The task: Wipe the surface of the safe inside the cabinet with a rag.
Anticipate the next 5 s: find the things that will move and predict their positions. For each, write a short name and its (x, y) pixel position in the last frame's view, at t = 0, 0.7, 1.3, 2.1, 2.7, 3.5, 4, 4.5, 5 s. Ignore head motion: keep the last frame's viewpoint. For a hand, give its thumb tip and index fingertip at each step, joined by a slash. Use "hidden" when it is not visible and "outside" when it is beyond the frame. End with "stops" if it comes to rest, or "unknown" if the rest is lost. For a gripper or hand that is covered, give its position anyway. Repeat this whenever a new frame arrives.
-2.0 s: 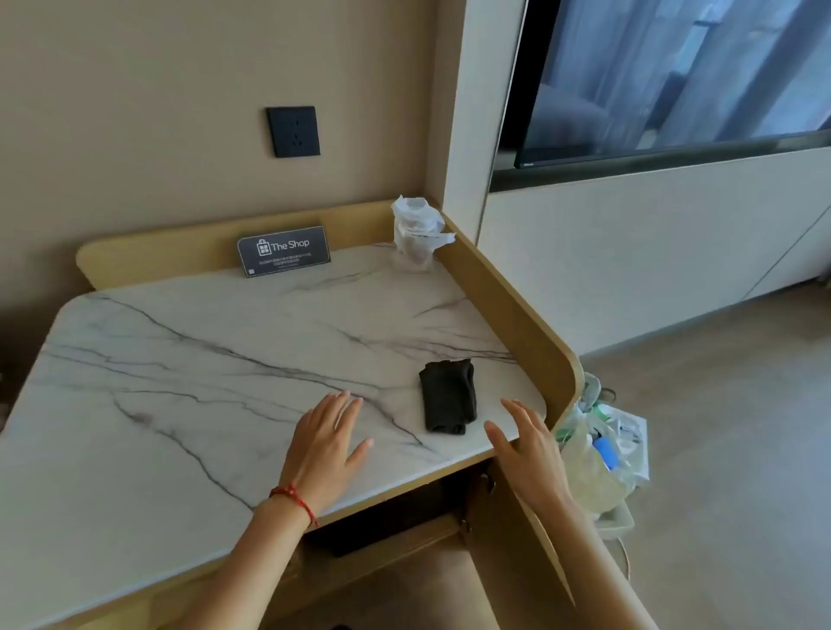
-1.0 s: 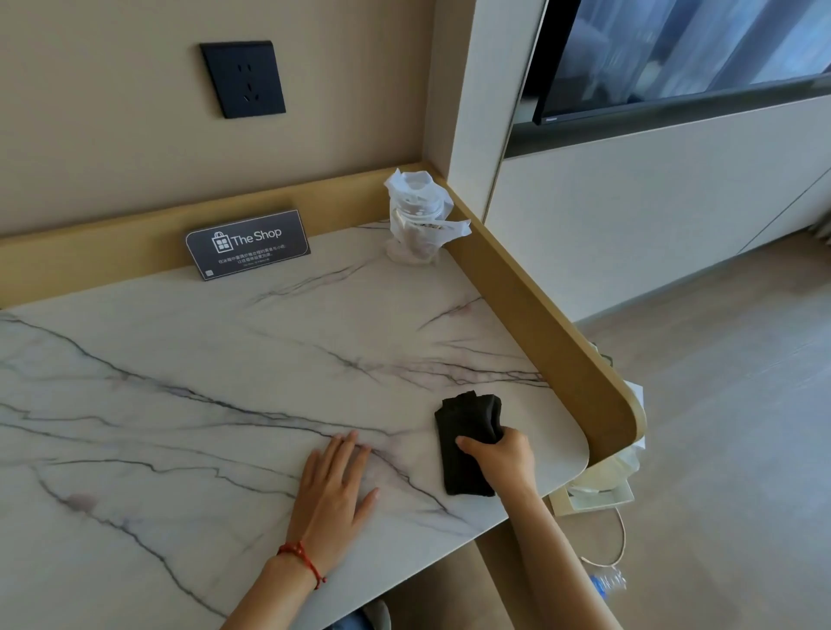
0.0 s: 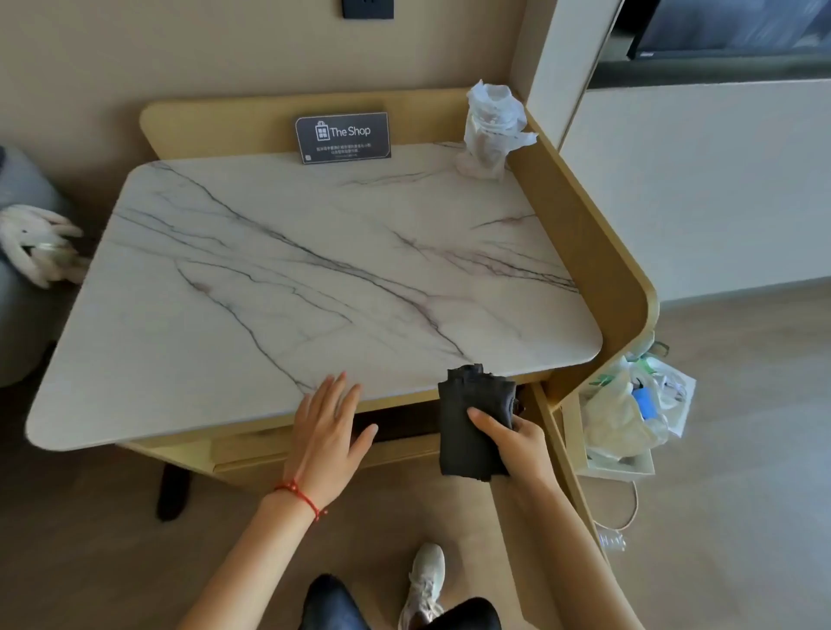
dark gray folded rag: (474, 422) (402, 507) (398, 465) (387, 441) (395, 416) (395, 416) (397, 409) (386, 413) (425, 414)
left hand: (378, 408)/(355, 404) (313, 512)/(308, 478) (354, 471)/(349, 447) (351, 442)/(346, 426) (348, 426)/(339, 417) (355, 428)/(348, 419) stops
right hand: (469, 408)/(475, 410) (402, 488)/(410, 493) (400, 453)/(404, 451) (388, 431)/(390, 429) (393, 410)/(400, 411) (394, 409)/(401, 408) (395, 405)/(404, 407) (385, 410)/(393, 408) (421, 409)/(428, 408)

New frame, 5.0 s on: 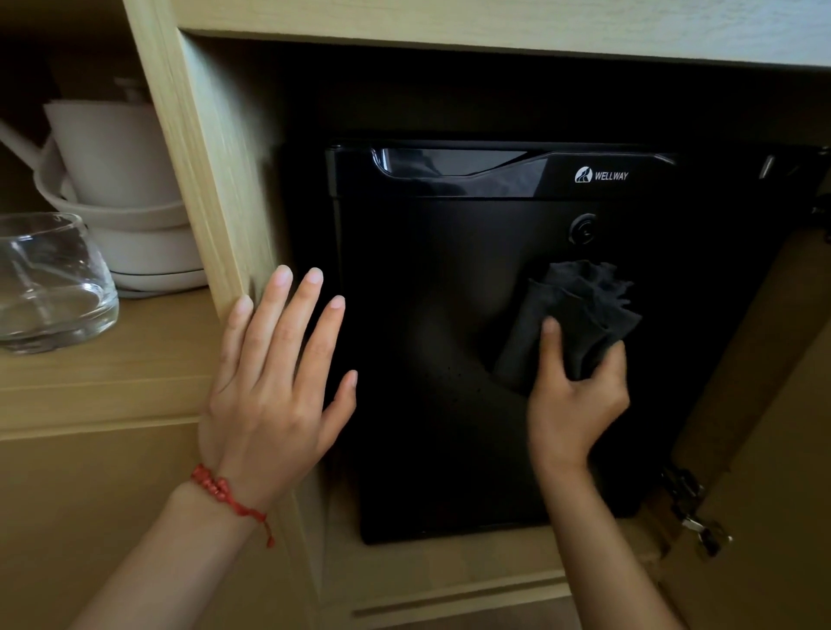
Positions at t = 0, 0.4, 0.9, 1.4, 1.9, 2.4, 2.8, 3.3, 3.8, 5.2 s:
dark gray folded rag: (571, 322) (448, 331) (506, 363) (493, 381) (570, 395) (602, 303) (714, 290) (625, 310) (676, 340) (608, 404)
left hand: (344, 351)/(324, 288) (339, 355)/(324, 291) (336, 354)/(322, 293) (334, 363)/(323, 303) (414, 378)/(410, 315) (449, 372)/(448, 306) (442, 372)/(445, 307) (454, 377)/(448, 308) (443, 396)/(446, 333) (441, 398)/(447, 339)
right hand: (551, 320)/(567, 339) (442, 347)/(466, 347) (484, 365)/(514, 367) (480, 393)/(504, 393) (556, 397)/(576, 391) (592, 306)/(610, 324) (708, 286)/(717, 304) (620, 319)/(638, 326) (673, 327)/(694, 321) (604, 396)/(627, 388)

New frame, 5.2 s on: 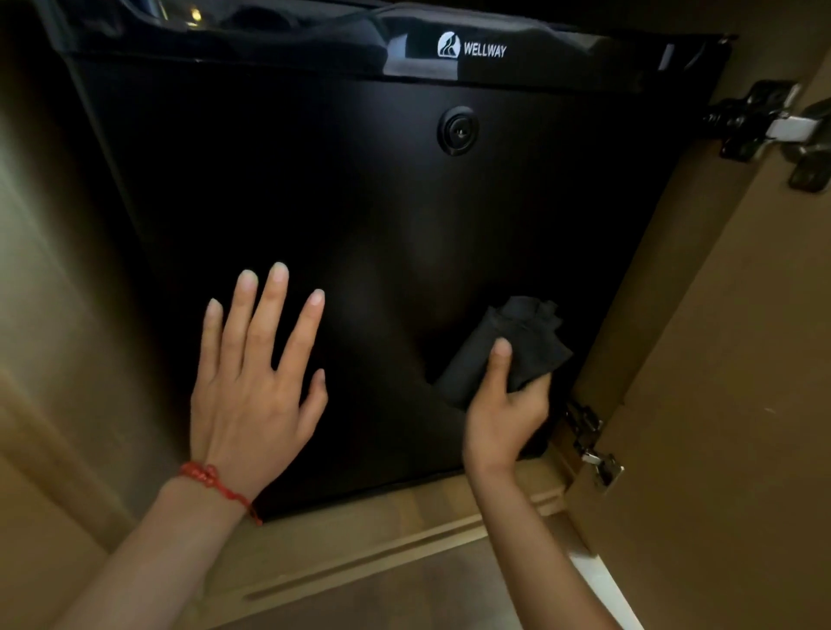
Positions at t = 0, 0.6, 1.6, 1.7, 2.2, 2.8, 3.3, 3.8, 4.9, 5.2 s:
dark gray folded rag: (506, 348) (536, 386) (509, 414) (486, 420) (457, 429) (399, 468) (409, 464) (500, 441) (502, 609) outside
left hand: (314, 356)/(309, 282) (310, 396)/(308, 332) (313, 430)/(309, 365) (314, 434)/(310, 371) (302, 460)/(300, 397) (303, 465)/(300, 399) (298, 469)/(300, 402) (303, 468)/(303, 401) (359, 616)/(341, 540) outside/(369, 544)
right hand: (501, 340)/(527, 330) (535, 377)/(555, 373) (505, 411)/(527, 403) (478, 419)/(502, 408) (450, 426)/(471, 415) (412, 460)/(409, 457) (425, 453)/(426, 452) (509, 431)/(500, 440) (504, 571)/(513, 590) (582, 581)/(603, 626)

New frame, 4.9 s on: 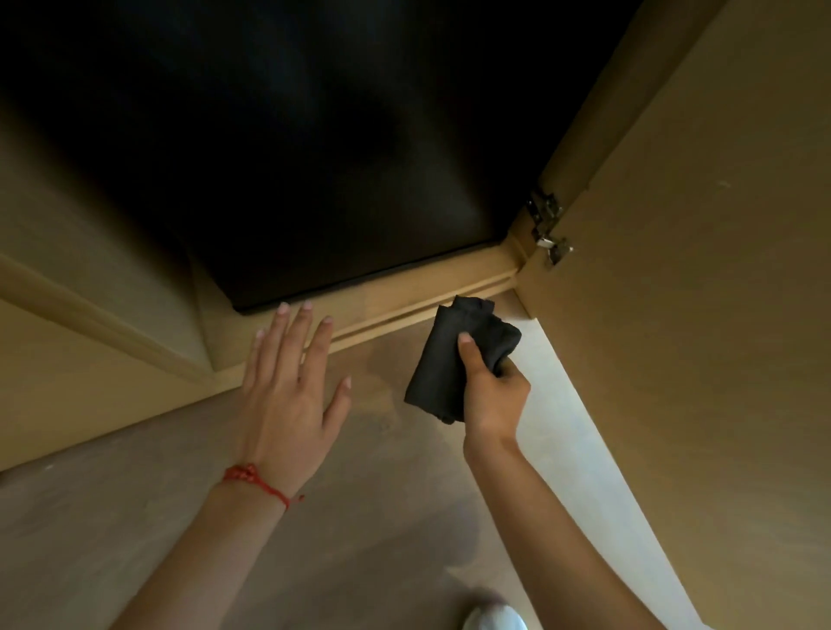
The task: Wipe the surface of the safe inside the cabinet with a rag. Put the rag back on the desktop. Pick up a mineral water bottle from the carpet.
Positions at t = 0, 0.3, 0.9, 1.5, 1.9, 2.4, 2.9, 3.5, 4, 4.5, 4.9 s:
dark gray folded rag: (460, 357) (531, 371) hidden hidden hidden hidden hidden hidden hidden hidden hidden
left hand: (348, 371)/(323, 322) (383, 388)/(349, 321) unknown
right hand: (463, 333)/(469, 345) (526, 332)/(537, 359) unknown

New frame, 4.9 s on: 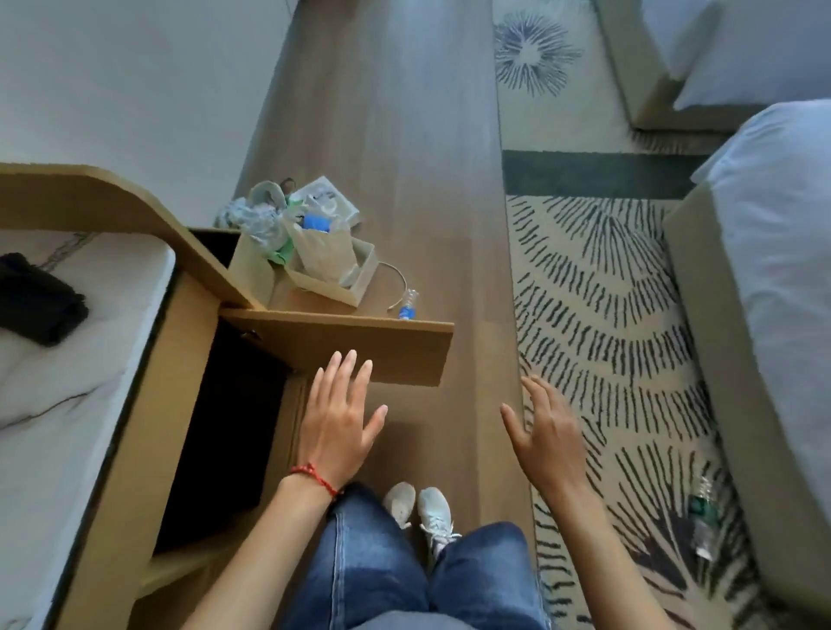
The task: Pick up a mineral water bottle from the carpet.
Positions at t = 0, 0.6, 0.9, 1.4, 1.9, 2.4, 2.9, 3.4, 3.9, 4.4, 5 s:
left hand: (383, 405)/(364, 373) (477, 440)/(494, 398) (523, 459)/(545, 419) (658, 497)/(689, 456) (786, 469)/(821, 444) outside outside (766, 544)/(786, 547) (704, 516)/(717, 516) (684, 520)/(682, 510) (718, 524)/(715, 519)
right hand: (504, 408)/(524, 382) (594, 528)/(631, 521) (625, 571)/(664, 572) outside outside outside outside (773, 594)/(782, 614) (688, 552)/(692, 567) (681, 550)/(687, 566) (736, 575)/(742, 592)

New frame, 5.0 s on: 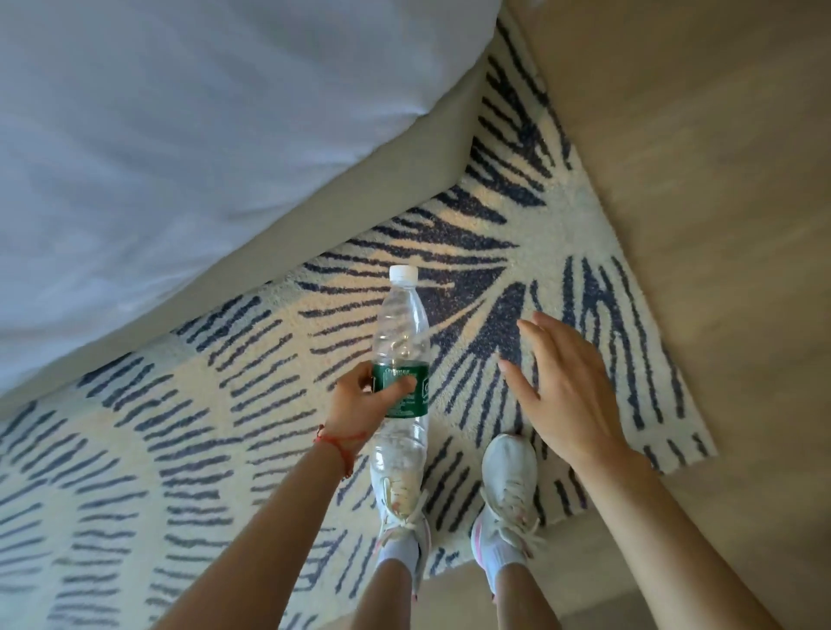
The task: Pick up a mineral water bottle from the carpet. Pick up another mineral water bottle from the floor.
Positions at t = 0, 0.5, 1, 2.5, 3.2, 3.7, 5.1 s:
green-label water bottle: (401, 374) (298, 515) outside hidden hidden hidden outside
left hand: (411, 377)/(402, 371) (303, 517)/(302, 493) outside unknown
right hand: (503, 360)/(524, 324) (536, 409)/(571, 286) unknown

